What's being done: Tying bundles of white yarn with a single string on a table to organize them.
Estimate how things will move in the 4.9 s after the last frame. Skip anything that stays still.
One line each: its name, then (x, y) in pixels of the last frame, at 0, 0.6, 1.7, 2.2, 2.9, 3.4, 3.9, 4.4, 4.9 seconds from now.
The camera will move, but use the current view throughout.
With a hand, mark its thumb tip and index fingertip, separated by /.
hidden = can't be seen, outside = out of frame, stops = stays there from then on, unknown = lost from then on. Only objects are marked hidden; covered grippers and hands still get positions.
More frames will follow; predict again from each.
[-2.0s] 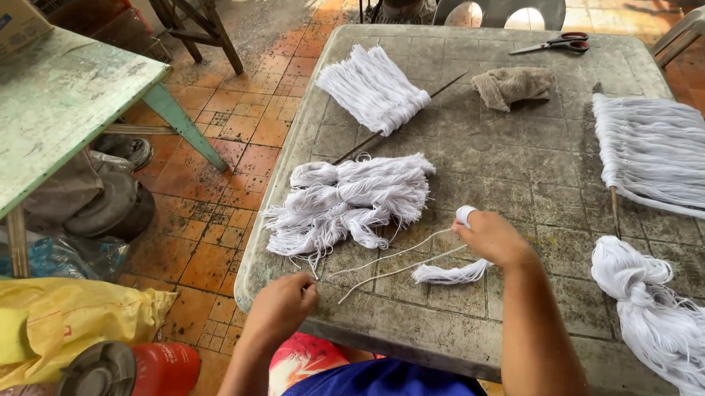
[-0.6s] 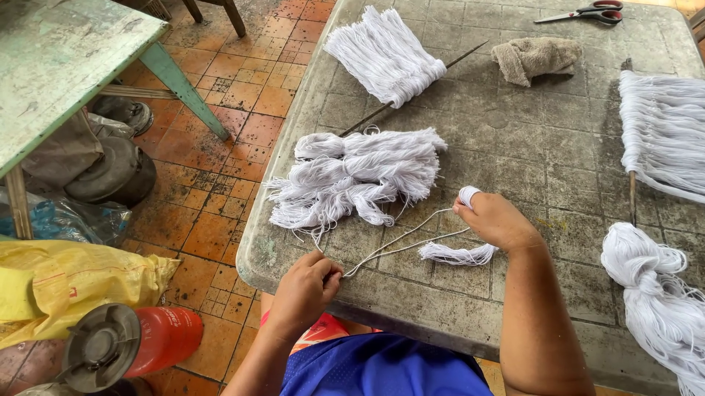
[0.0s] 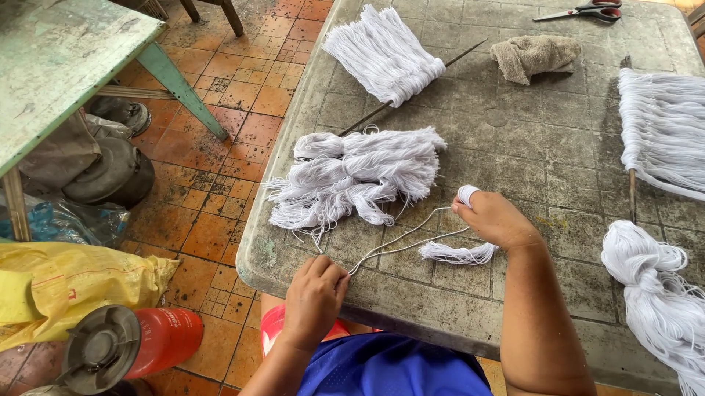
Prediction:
small white yarn bundle with loose strands: (465, 227) (473, 198) (402, 230) (436, 213) (439, 206) (442, 221) (510, 178) (412, 196) (487, 184)
left hand: (350, 275)/(342, 277) (254, 238)/(250, 235) (407, 237)/(410, 232) (392, 213)/(391, 208) (396, 217)/(393, 217) (387, 205)/(388, 205) (380, 195)/(376, 191) (385, 197)/(380, 195) (365, 181)/(372, 179)
right hand: (455, 204)/(455, 215) (448, 190)/(447, 187) (386, 222)/(385, 231) (407, 213)/(405, 211) (424, 203)/(416, 208) (426, 246)/(428, 246) (465, 167)/(472, 155) (378, 201)/(376, 192) (475, 164)/(470, 165)

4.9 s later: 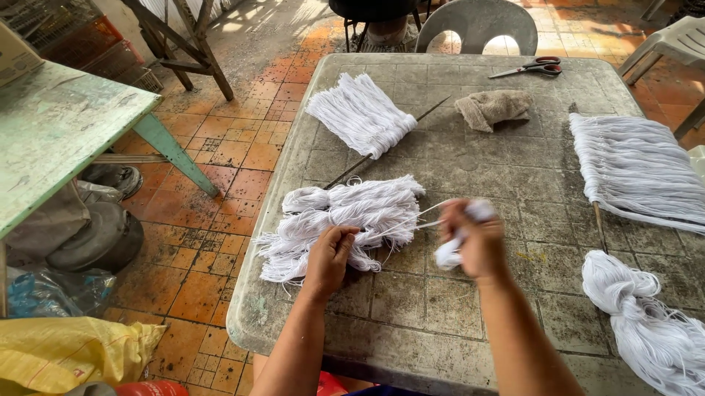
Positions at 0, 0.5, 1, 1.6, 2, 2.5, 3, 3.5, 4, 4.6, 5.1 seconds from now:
small white yarn bundle with loose strands: (465, 229) (402, 275) (455, 277) (455, 278) (455, 279) (460, 243) (423, 264) (400, 269) (427, 257) (425, 258) (475, 252)
left hand: (352, 234)/(358, 231) (385, 284)/(395, 244) (323, 305)/(318, 325) (319, 303)/(312, 305) (333, 320)/(325, 320) (263, 288)/(263, 287) (394, 269)/(392, 251) (405, 279)/(409, 278) (389, 268)/(386, 260) (389, 264)/(387, 262) (352, 236)/(354, 233)
right hand: (451, 211)/(447, 212) (377, 294)/(387, 305) (447, 257)/(442, 261) (443, 257)/(447, 274) (443, 257)/(441, 264) (439, 236)/(438, 240) (394, 264)/(389, 257) (389, 271)/(407, 280) (400, 256)/(398, 257) (421, 243)/(414, 253) (497, 224)/(489, 221)

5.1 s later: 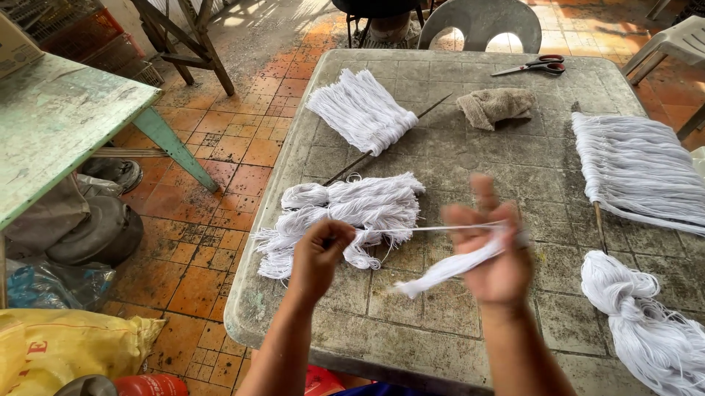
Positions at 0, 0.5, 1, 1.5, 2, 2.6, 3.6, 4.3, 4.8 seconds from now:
small white yarn bundle with loose strands: (476, 253) (475, 228) (399, 236) (382, 239) (541, 224) (424, 258) (405, 281) (423, 274) (422, 270)
left hand: (352, 235)/(354, 232) (356, 231)/(347, 238) (355, 231)/(351, 234) (359, 241)/(357, 237) (342, 222)/(345, 217) (376, 278)/(385, 288) (387, 275)/(389, 261) (343, 253)/(370, 225) (347, 280)/(349, 287)
right hand: (499, 226)/(491, 222) (450, 223)/(468, 187) (371, 242)/(370, 217) (362, 243)/(358, 231) (558, 184)/(552, 186) (398, 260)/(392, 270) (395, 281)/(384, 303) (403, 256)/(390, 244) (407, 259)/(410, 263)

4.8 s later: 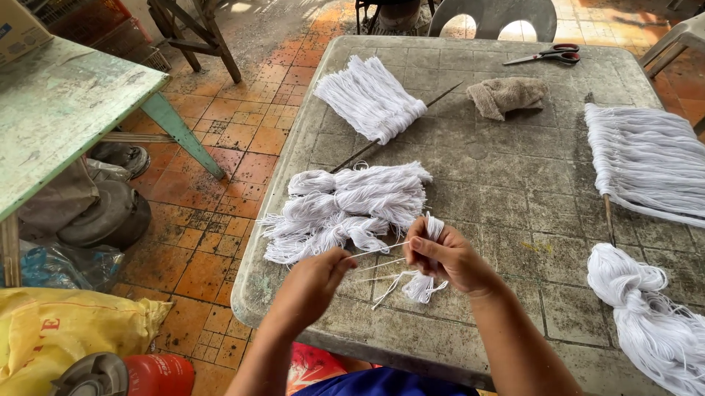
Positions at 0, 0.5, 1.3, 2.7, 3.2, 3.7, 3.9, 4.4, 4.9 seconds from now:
small white yarn bundle with loose strands: (427, 255) (447, 265) (456, 264) (426, 240) (437, 240) (423, 252) (429, 246) (433, 250) (421, 258)
left hand: (352, 264)/(354, 271) (298, 279)/(298, 273) (306, 288)/(301, 287) (312, 255)/(315, 232) (392, 246)/(388, 248) (383, 234)/(383, 233) (389, 244)/(389, 238) (395, 245)/(390, 248) (408, 262)/(419, 257)
right hand: (413, 244)/(415, 248) (433, 245)/(437, 256) (443, 254)/(454, 260) (391, 254)/(396, 253) (399, 244)/(400, 242) (398, 243)/(398, 243) (401, 242)/(399, 243) (410, 237)/(409, 247) (386, 277)/(380, 229)

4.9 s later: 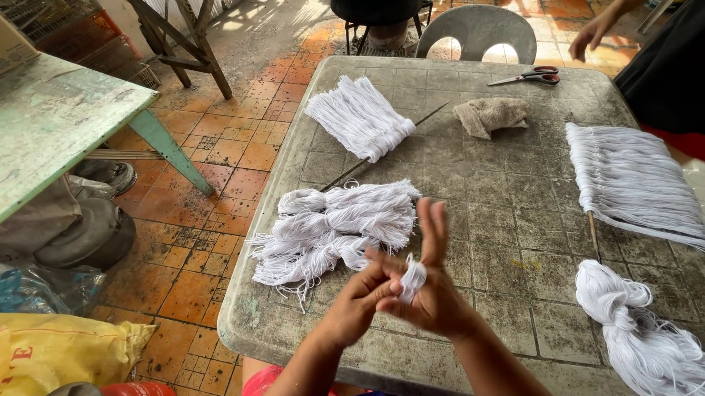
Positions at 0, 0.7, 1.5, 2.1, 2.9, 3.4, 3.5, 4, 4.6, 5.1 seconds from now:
small white yarn bundle with loose strands: (412, 279) (527, 241) (391, 249) (500, 235) (401, 270) (401, 272) (401, 272) (562, 232) (426, 271) (437, 274)
left hand: (400, 283)/(410, 277) (341, 254)/(339, 247) (349, 248)/(345, 249) (347, 250)/(344, 239) (368, 264)/(372, 266) (363, 259)/(368, 265) (361, 258)/(367, 265) (149, 255)/(156, 252) (386, 250)/(398, 242) (360, 274)/(361, 275)
right hand: (377, 301)/(370, 252) (478, 230)/(487, 216) (363, 250)/(362, 254) (503, 198)/(497, 191) (375, 272)/(368, 249) (370, 273)/(368, 269) (371, 267)/(369, 266) (605, 200)/(608, 204) (395, 285)/(394, 290) (407, 275)/(410, 287)

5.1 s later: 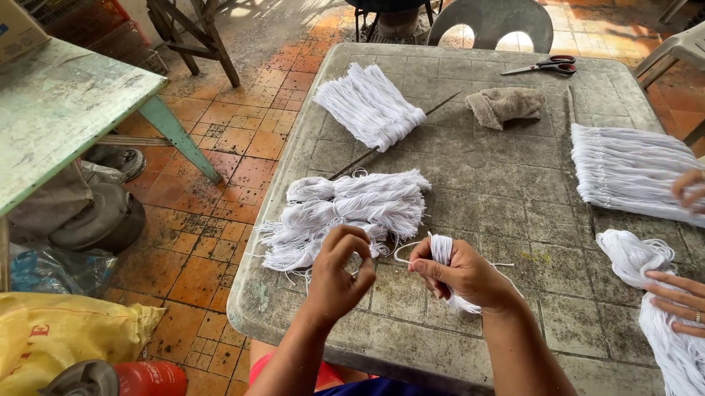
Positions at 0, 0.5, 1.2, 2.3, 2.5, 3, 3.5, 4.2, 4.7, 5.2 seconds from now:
small white yarn bundle with loose strands: (444, 262) (462, 260) (464, 262) (463, 243) (416, 256) (431, 249) (419, 256) (424, 256) (425, 252) (414, 256)
left hand: (367, 260)/(368, 260) (385, 278)/(388, 284) (345, 316)/(339, 315) (267, 299)/(261, 299) (324, 278)/(328, 259) (381, 257)/(379, 257) (378, 249)/(376, 250) (385, 260)/(383, 261) (377, 258)/(383, 256) (381, 259)/(381, 262)
right hand: (414, 262)/(416, 273) (440, 252)/(436, 254) (451, 239)/(448, 252) (433, 231)/(431, 233) (384, 265)/(392, 266) (398, 251)/(390, 248) (390, 257)/(388, 260) (401, 256)/(391, 253) (418, 244)/(410, 255) (402, 256)/(394, 263)

